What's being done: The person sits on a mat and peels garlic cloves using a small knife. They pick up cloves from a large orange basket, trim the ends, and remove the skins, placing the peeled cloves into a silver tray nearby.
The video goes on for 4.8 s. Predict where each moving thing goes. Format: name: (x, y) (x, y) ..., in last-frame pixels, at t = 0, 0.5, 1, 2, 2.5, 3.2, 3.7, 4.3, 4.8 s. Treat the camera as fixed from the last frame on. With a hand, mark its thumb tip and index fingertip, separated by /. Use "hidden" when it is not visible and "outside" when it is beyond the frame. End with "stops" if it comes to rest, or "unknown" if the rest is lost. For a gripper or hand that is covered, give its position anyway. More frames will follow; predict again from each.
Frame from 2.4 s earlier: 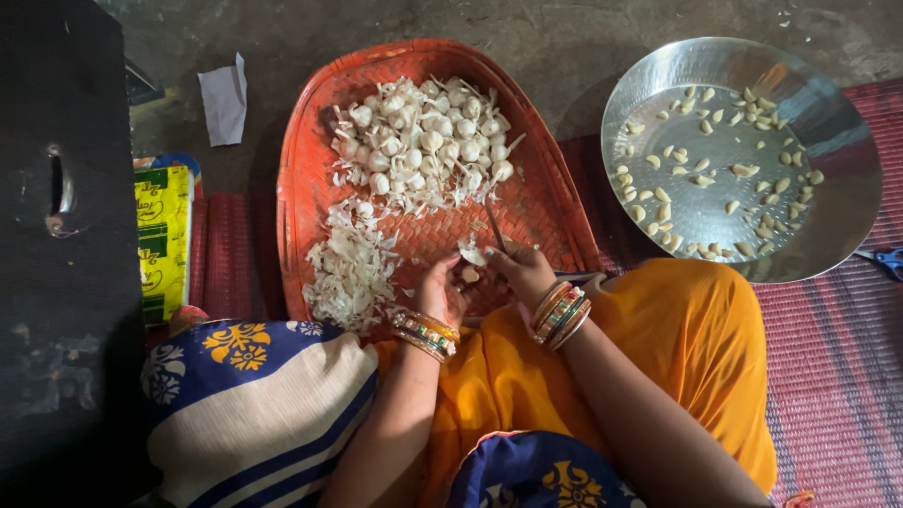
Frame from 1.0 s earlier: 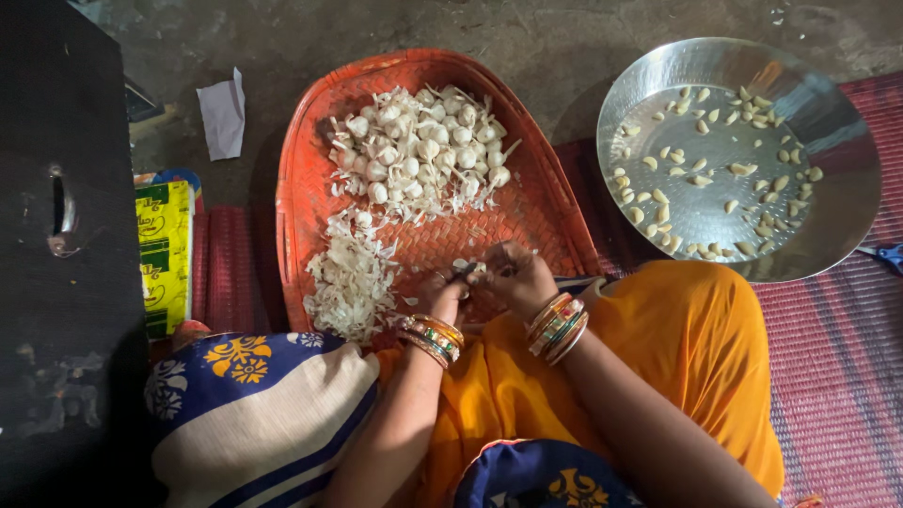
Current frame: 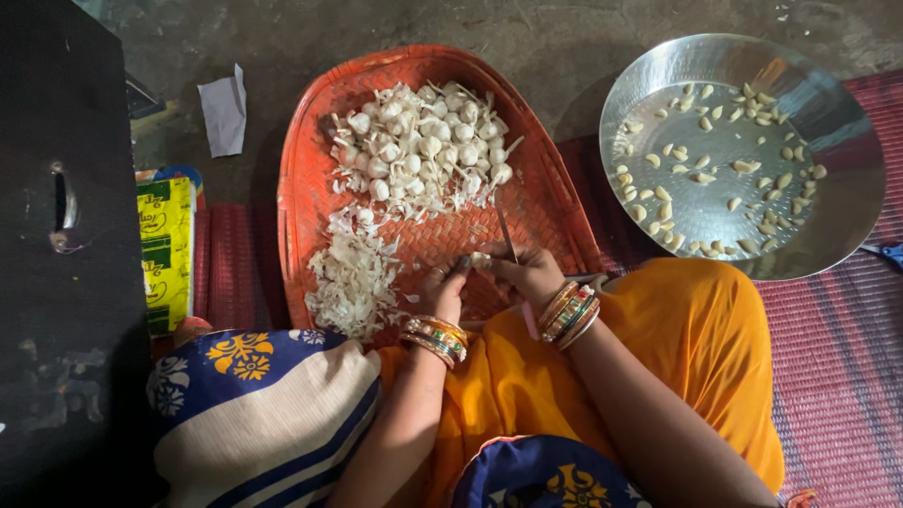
small knife with pink handle: (516, 270) (515, 263) (516, 267) (519, 264) (520, 261) (525, 268) (528, 266) (560, 241) (512, 266)
garlic clove: hidden hidden hidden hidden hidden hidden hidden (430, 277) (467, 251)
left hand: (466, 263)/(467, 265) (457, 259)/(463, 267) (467, 261)/(468, 267) (469, 271)/(468, 270) (469, 266)/(468, 268) (475, 269)/(474, 272) (461, 259)/(461, 262) (380, 252)/(407, 247) (461, 259)/(460, 246)
right hand: (491, 265)/(481, 253) (487, 272)/(485, 260) (492, 266)/(488, 267) (493, 273)/(487, 269) (498, 263)/(488, 259) (498, 261)/(493, 254) (502, 259)/(495, 254) (541, 229)/(541, 217) (476, 261)/(470, 255)

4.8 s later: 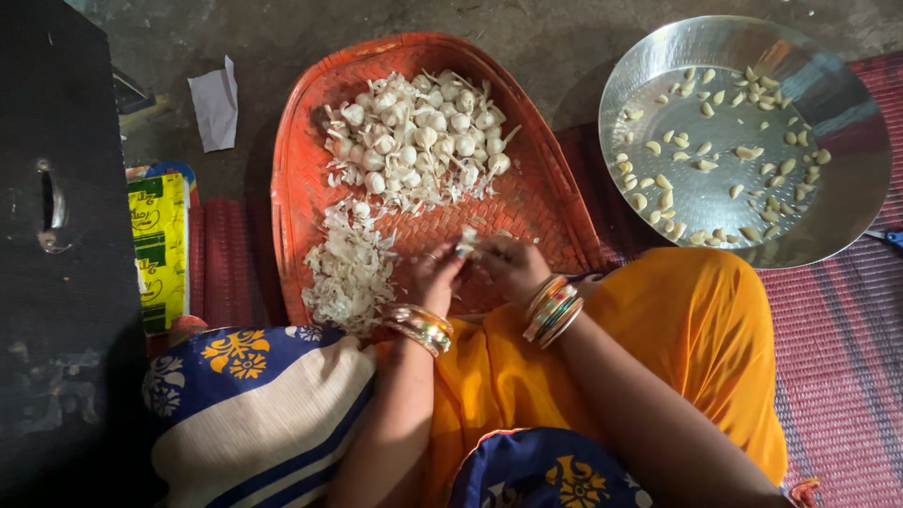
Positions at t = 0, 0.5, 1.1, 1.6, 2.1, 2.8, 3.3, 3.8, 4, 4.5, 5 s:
small knife with pink handle: (511, 260) (510, 257) (521, 250) (526, 240) (517, 255) (517, 250) (516, 260) (591, 237) (566, 242) (512, 252) (518, 258)
garlic clove: (466, 244) (466, 253) (483, 230) (483, 236) (471, 255) (475, 247) (475, 250) hidden hidden hidden hidden
garlic clove: (501, 275) (501, 275) (501, 275) (501, 275) (501, 275) (501, 275) (501, 275) (501, 275) (501, 275) (480, 263) (476, 258)
left hand: (460, 253)/(458, 240) (460, 259)/(453, 257) (415, 246)/(420, 252) (415, 238)/(402, 236) (455, 252)/(459, 251) (462, 255)/(461, 243) (459, 258)/(461, 253) (427, 252)/(422, 247) (412, 257)/(406, 248) (467, 264)/(467, 258) (465, 262)/(468, 259)
right hand: (475, 255)/(469, 249) (480, 258)/(484, 260) (494, 242)/(495, 238) (495, 247)/(501, 236) (489, 258)/(483, 252) (491, 252)/(484, 232) (486, 246)/(480, 249) (591, 190)/(576, 183) (618, 189)/(624, 179) (492, 261)/(496, 254) (495, 251)/(490, 250)

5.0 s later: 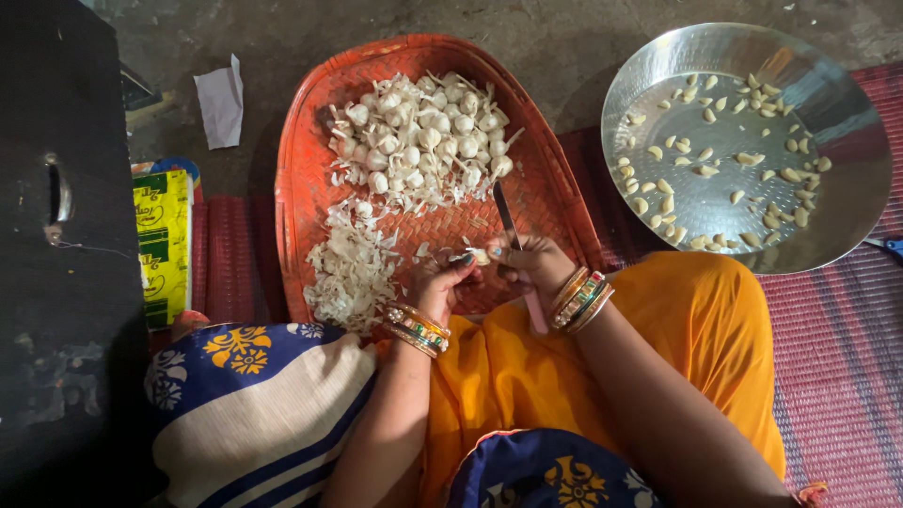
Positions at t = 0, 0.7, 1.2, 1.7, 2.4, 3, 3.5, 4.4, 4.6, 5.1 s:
small knife with pink handle: (519, 258) (509, 261) (513, 260) (526, 258) (516, 253) (550, 240) (502, 259) (518, 256) (508, 252) (499, 255)
garlic clove: hidden hidden hidden hidden hidden (468, 247) (464, 254) (472, 251) (470, 258) (453, 257)
left hand: (467, 262)/(470, 259) (456, 256)/(461, 256) (469, 259)/(469, 258) (463, 251)/(466, 253) (465, 255)/(470, 255) (466, 254)/(467, 257) (462, 260)/(466, 257) (466, 256)/(466, 259) (463, 257)/(463, 264) (444, 245)/(451, 248)
right hand: (497, 251)/(491, 250) (479, 265)/(476, 250) (493, 246)/(488, 258) (518, 235)/(506, 241) (491, 250)/(488, 250) (529, 231)/(524, 220) (474, 263)/(472, 242) (485, 256)/(480, 244) (479, 263)/(477, 250) (474, 269)/(476, 260)

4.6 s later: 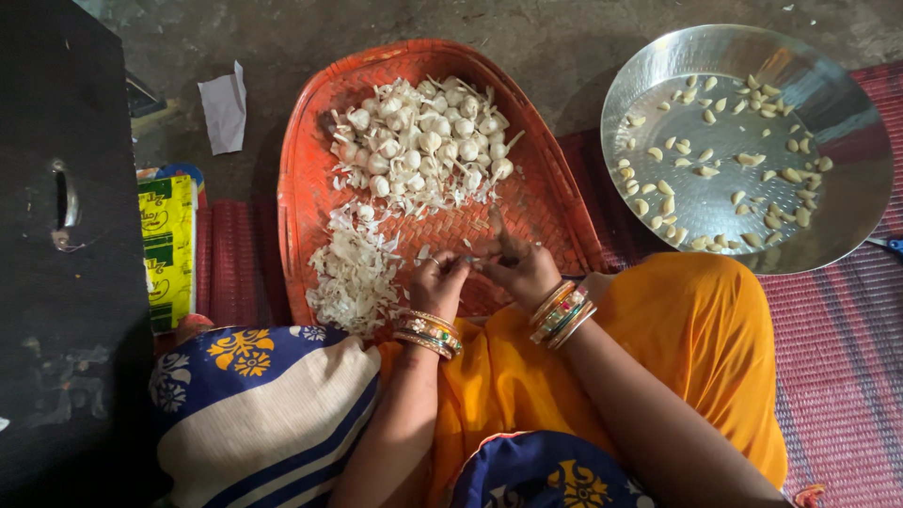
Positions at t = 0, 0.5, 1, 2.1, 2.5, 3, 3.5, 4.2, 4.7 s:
small knife with pink handle: (509, 257) (501, 260) (516, 257) (507, 259) (541, 263) (734, 197) (735, 208) (726, 218) (718, 212)
garlic clove: (471, 262) (455, 261) (470, 254) (459, 254) (519, 234) hidden hidden hidden hidden
left hand: (465, 261)/(465, 268) (446, 249)/(453, 252) (460, 257)/(461, 249) (440, 262)/(430, 251) (386, 268)/(336, 259) (385, 222)/(363, 204) (391, 210)/(368, 187) (385, 191)/(367, 169) (442, 234)/(432, 217)
right hand: (481, 267)/(479, 254) (475, 273)/(478, 264) (486, 261)/(483, 250) (482, 271)/(485, 263) (523, 238)/(522, 238) (743, 151)/(738, 161) (770, 158)/(758, 178) (753, 182)/(739, 199) (731, 169)/(724, 191)

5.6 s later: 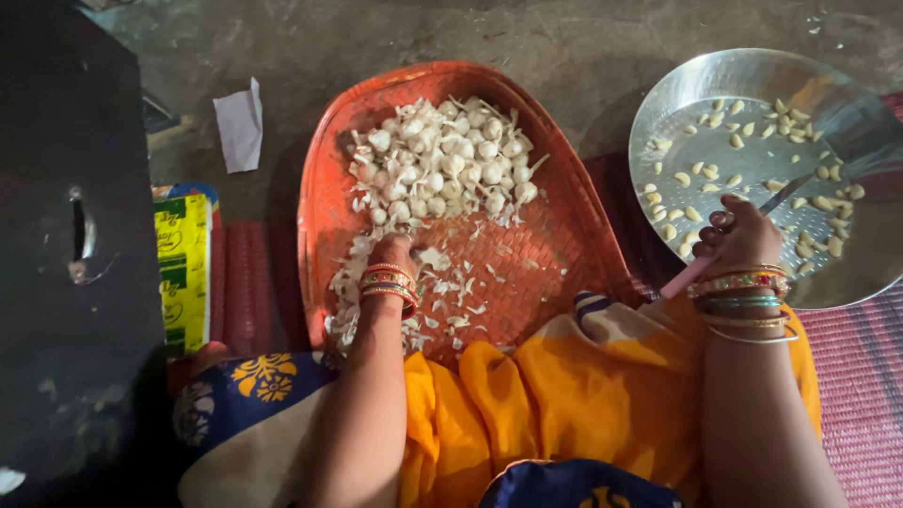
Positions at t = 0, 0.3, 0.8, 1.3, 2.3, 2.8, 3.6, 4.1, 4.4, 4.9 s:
small knife with pink handle: (736, 236) (709, 232) (681, 242) (660, 238) (591, 276) (545, 281) (514, 307) (517, 308) (518, 311) (521, 324)
small garlic bulb with long stem: hidden hidden hidden hidden (447, 226) (462, 223) (450, 248) (457, 253) (463, 258) (464, 263)
pile of papery garlic skins: (375, 296) (364, 296) (365, 300) (345, 298) (355, 294) stops
left hand: (407, 248)/(412, 246) (429, 261)/(423, 246) (469, 278)/(444, 240) (413, 241)/(412, 219) (438, 233)/(442, 214) (451, 234)/(452, 211) (449, 253)/(444, 232) (460, 261)/(456, 237) (465, 268)/(459, 245) (464, 270)/(458, 246)
right hand: (733, 199)/(727, 200) (701, 201)/(698, 202) (668, 212)/(660, 210) (642, 211)/(636, 213) (582, 252)/(576, 255) (538, 275)/(528, 276) (510, 316)/(508, 299) (515, 319)/(515, 310) (515, 317)/(509, 307) (515, 314)/(504, 322)

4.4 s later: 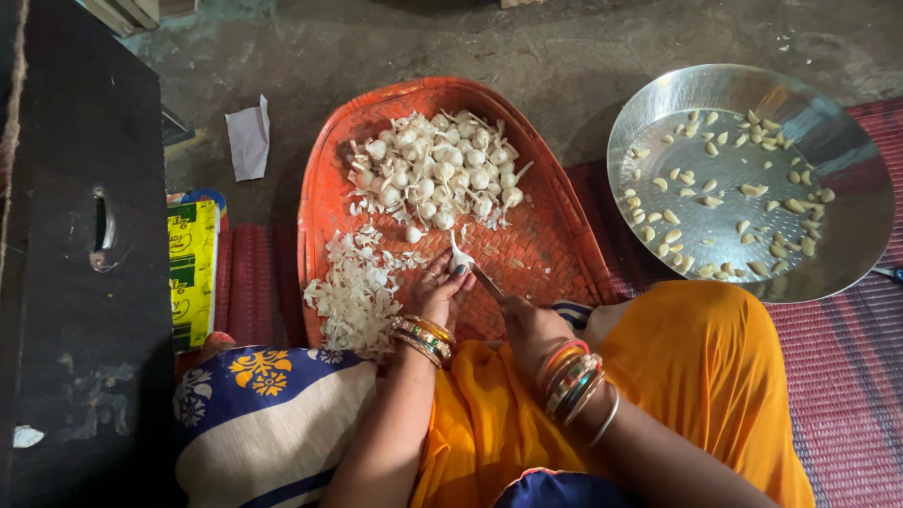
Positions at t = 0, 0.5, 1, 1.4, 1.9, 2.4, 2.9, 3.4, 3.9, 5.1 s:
left hand: (461, 270)/(456, 249) (461, 272)/(456, 251) (433, 271)/(443, 252) (440, 266)/(444, 250) (454, 268)/(457, 255) (457, 266)/(459, 252) (450, 268)/(448, 254) (449, 266)/(444, 254) (458, 272)/(455, 257) (443, 259)/(450, 247)

